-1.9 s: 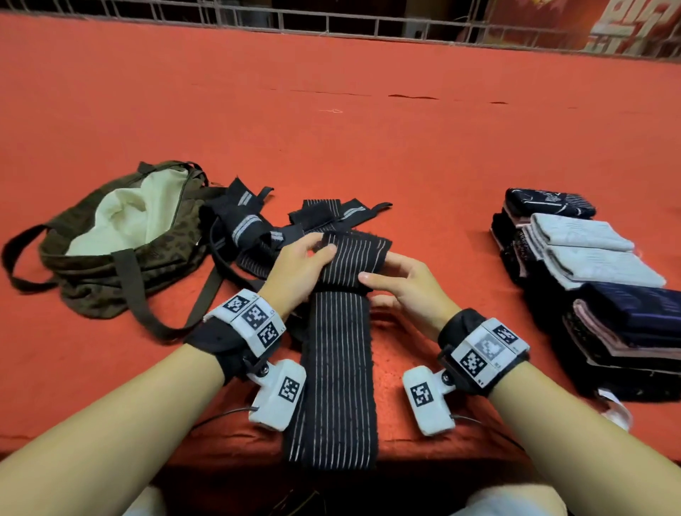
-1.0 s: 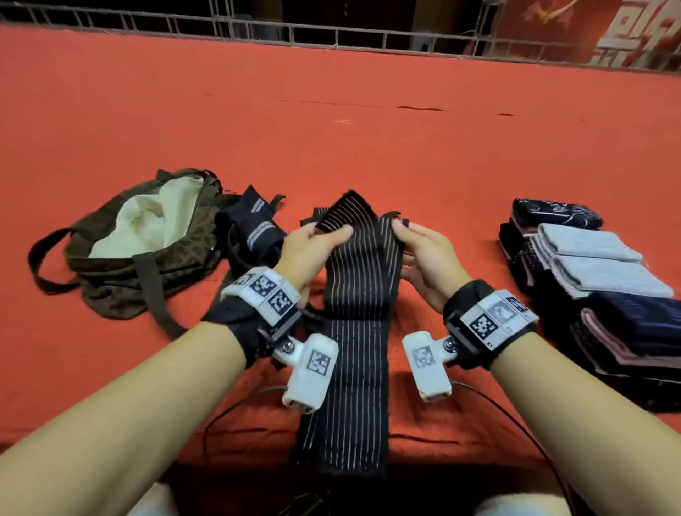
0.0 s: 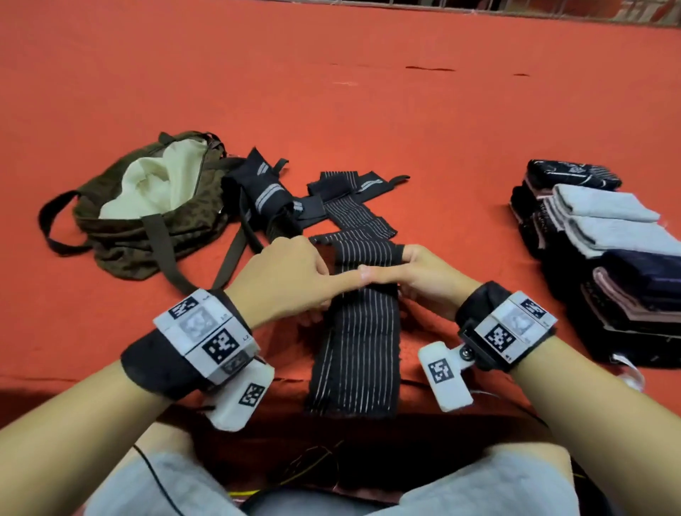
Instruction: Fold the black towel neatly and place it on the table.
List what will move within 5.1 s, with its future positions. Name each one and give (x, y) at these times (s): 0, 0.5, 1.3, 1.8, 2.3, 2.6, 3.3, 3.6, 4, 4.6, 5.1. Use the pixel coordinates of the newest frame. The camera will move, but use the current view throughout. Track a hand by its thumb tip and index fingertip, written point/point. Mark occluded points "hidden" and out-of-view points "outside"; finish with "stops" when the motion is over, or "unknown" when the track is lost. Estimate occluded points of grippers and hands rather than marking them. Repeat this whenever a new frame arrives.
black pinstriped fabric band: (356, 319) (357, 331) (348, 333) (345, 339) (348, 331) (351, 335) (349, 339) (352, 348) (371, 300) (393, 195) (382, 182)
black pinstriped fabric band: (360, 314) (358, 320) (352, 323) (353, 312) (351, 317) (353, 320) (351, 323) (351, 323) (361, 329) (360, 256) (363, 251)
left hand: (367, 275)/(316, 304) (358, 329)/(354, 350) (335, 403)/(324, 403) (346, 360)/(330, 370) (322, 428)/(316, 442) (329, 411)/(336, 414) (324, 425)/(333, 441) (335, 399)/(332, 427) (372, 296)/(369, 285) (386, 204)/(384, 197) (367, 245)/(347, 232)
right hand: (363, 275)/(357, 272) (363, 280)/(371, 303) (359, 342)/(350, 345) (351, 326)/(373, 340) (385, 339)/(403, 329) (376, 362)/(397, 395) (352, 427)/(344, 439) (367, 415)/(365, 443) (407, 270)/(406, 295) (411, 175)/(401, 172) (414, 154)/(406, 158)

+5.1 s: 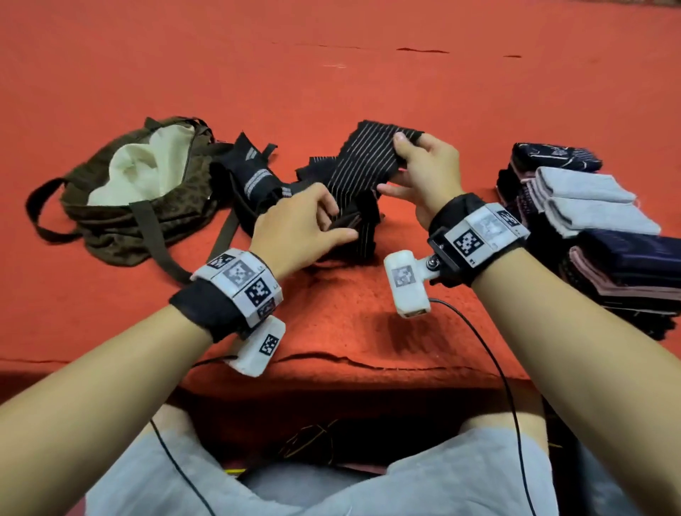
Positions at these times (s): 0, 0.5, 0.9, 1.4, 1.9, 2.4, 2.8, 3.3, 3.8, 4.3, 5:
black pinstriped fabric band: (367, 165) (386, 146) (401, 257) (372, 266) (376, 275) (380, 252) (384, 218) (377, 188) (377, 191) (372, 192) (376, 180)
black pinstriped fabric band: (351, 234) hidden hidden hidden hidden (354, 152) stops
left hand: (352, 227)/(334, 215) (366, 196)/(359, 160) (366, 162)/(381, 204) (356, 203)/(363, 188) (336, 144)/(372, 176) (376, 120)/(372, 145) (389, 95)/(389, 108) (376, 114)/(378, 111) (361, 79)/(380, 117) (372, 122)/(373, 104) (377, 103)/(382, 123)
right hand: (398, 137)/(391, 141) (419, 76)/(403, 77) (401, 176)/(392, 159) (391, 204)/(383, 190) (398, 192)/(390, 184) (400, 138)/(394, 123) (403, 103)/(389, 114) (394, 115)/(386, 113) (396, 123)/(395, 111) (389, 125)/(380, 126) (395, 132)/(388, 118)

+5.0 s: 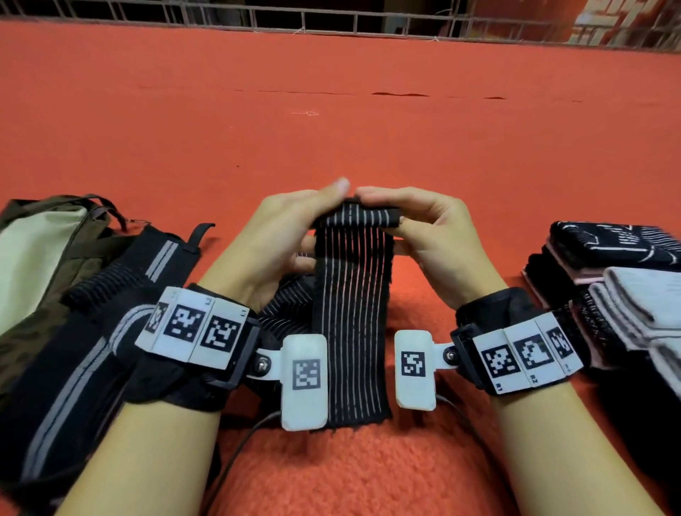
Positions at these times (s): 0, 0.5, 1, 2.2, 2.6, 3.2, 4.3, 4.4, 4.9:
black pinstriped fabric band: (353, 303) (348, 296) (364, 256) (358, 259) (355, 245) (348, 252) (352, 240) stops
left hand: (346, 185)/(357, 211) (345, 208)/(342, 194) (348, 191)/(356, 203) (351, 221)/(349, 214) (321, 165)/(351, 224) (339, 196)/(342, 220) (341, 185)/(327, 243) (344, 183)/(322, 246) (343, 206)/(339, 217)
right hand: (378, 223)/(366, 204) (373, 216)/(360, 221) (383, 217)/(379, 192) (371, 211)/(363, 207) (369, 227)/(369, 206) (366, 242)/(359, 223) (371, 198)/(362, 227) (369, 199)/(359, 230) (361, 221)/(354, 214)

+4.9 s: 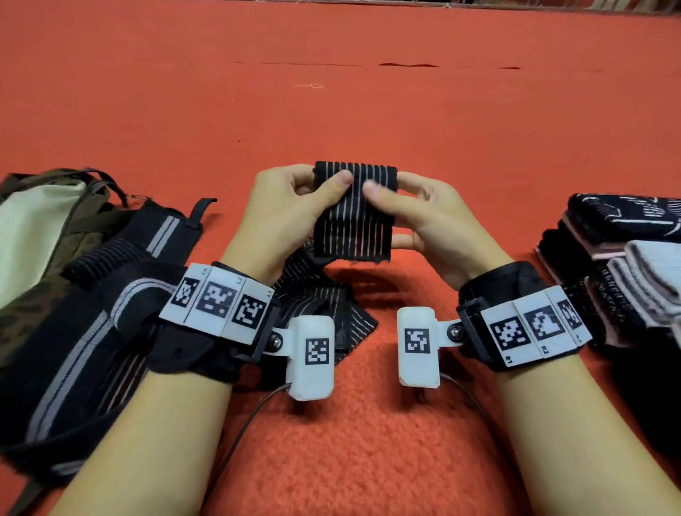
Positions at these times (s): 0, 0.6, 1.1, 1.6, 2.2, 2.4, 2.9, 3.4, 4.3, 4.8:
black pinstriped fabric band: (354, 211) (362, 193) (382, 215) (439, 246) (422, 257) stops
black pinstriped fabric band: (317, 289) (317, 289) (317, 289) (317, 289) (317, 289) (317, 289) (319, 283) (363, 260) (338, 263) (374, 245)
left hand: (348, 176)/(344, 188) (337, 140)/(356, 192) (366, 210)/(362, 207) (419, 244)/(406, 240) (398, 185)/(384, 192) (315, 192)/(308, 204) (341, 240)/(326, 242) (346, 207)/(345, 218) (345, 217)/(348, 206) (384, 226)/(372, 194)
right hand: (367, 191)/(360, 185) (376, 207)/(372, 182) (390, 208)/(387, 204) (441, 242)/(456, 229) (437, 195)/(438, 195) (335, 252)/(343, 244) (354, 226)/(352, 226) (392, 177)/(387, 178) (362, 204)/(353, 197) (368, 182)/(361, 170)

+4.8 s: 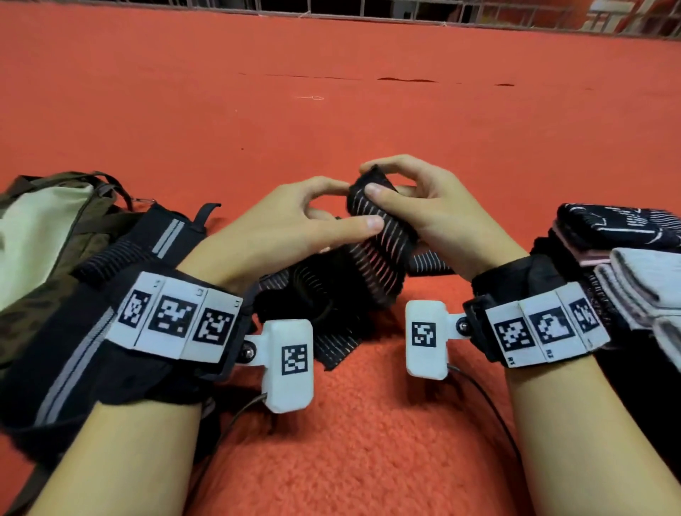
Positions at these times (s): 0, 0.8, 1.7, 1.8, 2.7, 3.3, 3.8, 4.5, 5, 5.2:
black pinstriped fabric band: (375, 245) (328, 239) (337, 234) (337, 240) (335, 239) (328, 255) (354, 254) (344, 258) (338, 252) (335, 247)
left hand: (383, 229)/(372, 200) (324, 150)/(343, 198) (326, 171)/(342, 179) (294, 134)/(340, 185) (301, 133)/(327, 187) (322, 197)/(319, 169) (329, 158)/(335, 181) (328, 195)/(329, 184) (333, 201)/(333, 200) (332, 202)/(329, 191)
right hand: (368, 189)/(361, 177) (380, 202)/(358, 176) (368, 196)/(361, 173) (375, 195)/(366, 170) (363, 196)/(356, 183) (356, 195)/(346, 211) (379, 205)/(371, 176) (356, 208)/(349, 195) (369, 222)/(345, 190) (351, 203)/(338, 213)

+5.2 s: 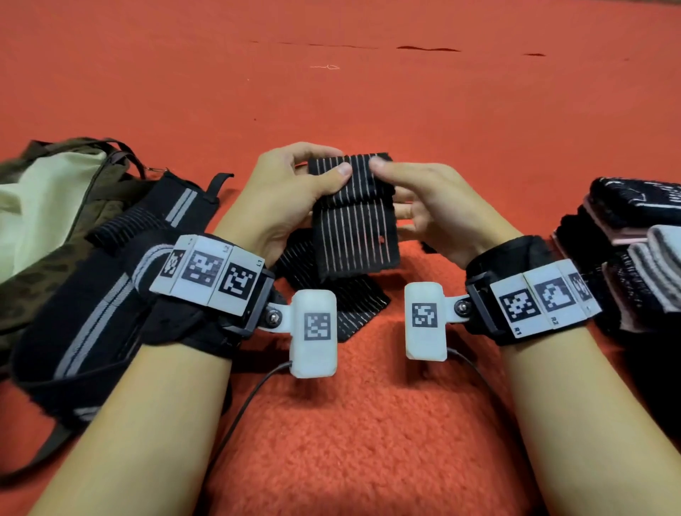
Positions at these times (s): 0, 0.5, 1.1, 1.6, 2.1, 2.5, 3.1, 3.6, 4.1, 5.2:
black pinstriped fabric band: (354, 213) (358, 197) (356, 174) (464, 172) (459, 215) (457, 227) (468, 215) (468, 215) hidden hidden
black pinstriped fabric band: (346, 295) (346, 295) (346, 295) (346, 295) (346, 295) (346, 295) (346, 295) (332, 246) (344, 243) (353, 196)
left hand: (350, 169)/(347, 158) (349, 154)/(351, 161) (348, 170)/(342, 157) (449, 168)/(426, 160) (438, 209)/(429, 207) (438, 224)/(426, 223) (301, 225)/(291, 205) (331, 198)/(336, 182) (336, 163)/(343, 181) (319, 122)/(313, 134)
right hand: (370, 171)/(356, 182) (370, 186)/(366, 164) (393, 162)/(374, 179) (475, 166)/(477, 163) (471, 211)/(476, 205) (459, 225)/(470, 212) (342, 233)/(345, 219) (348, 182)/(334, 195) (355, 219)/(369, 195) (357, 185)/(354, 183)

